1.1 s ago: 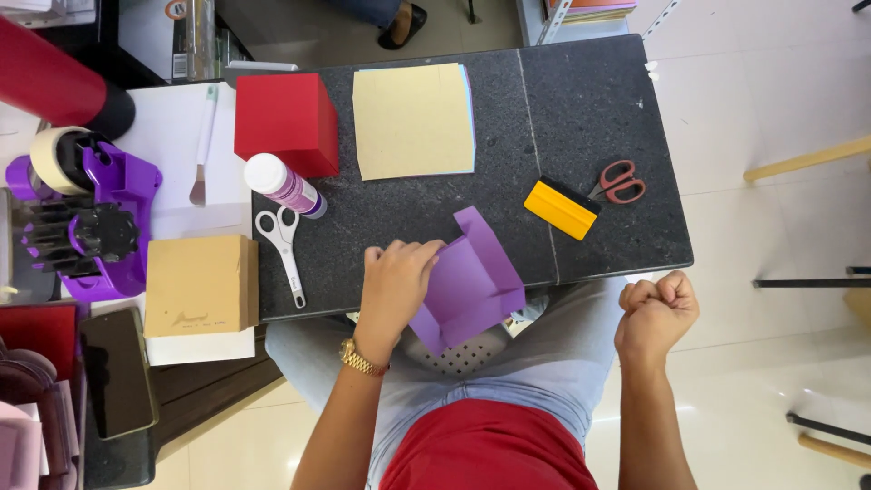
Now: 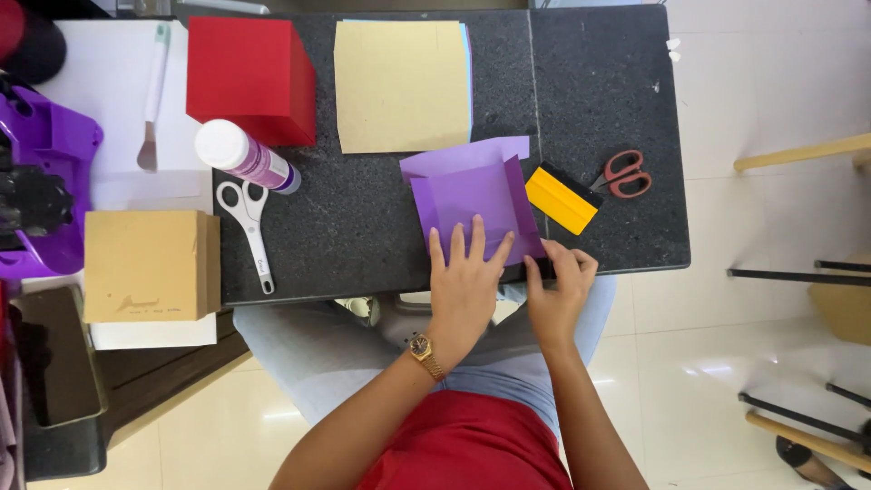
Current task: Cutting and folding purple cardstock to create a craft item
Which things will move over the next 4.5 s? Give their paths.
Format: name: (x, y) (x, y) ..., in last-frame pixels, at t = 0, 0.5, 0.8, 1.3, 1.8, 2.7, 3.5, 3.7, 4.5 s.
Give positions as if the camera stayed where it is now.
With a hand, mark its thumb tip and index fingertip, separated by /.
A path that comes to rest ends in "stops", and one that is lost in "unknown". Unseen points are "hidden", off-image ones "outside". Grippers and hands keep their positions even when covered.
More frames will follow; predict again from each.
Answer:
left hand: (496, 267)/(510, 235) (496, 262)/(490, 228) (497, 260)/(487, 227) (493, 257)/(499, 236) (491, 254)/(501, 232) (490, 267)/(519, 230) (500, 259)/(519, 228) (501, 266)/(515, 231) (484, 263)/(493, 234)
right hand: (530, 255)/(539, 238) (501, 269)/(506, 247) (498, 272)/(501, 246) (500, 269)/(501, 245) (507, 266)/(514, 250) (536, 247)/(546, 243) (531, 245)/(529, 236) (533, 255)/(525, 238) (524, 254)/(515, 240)

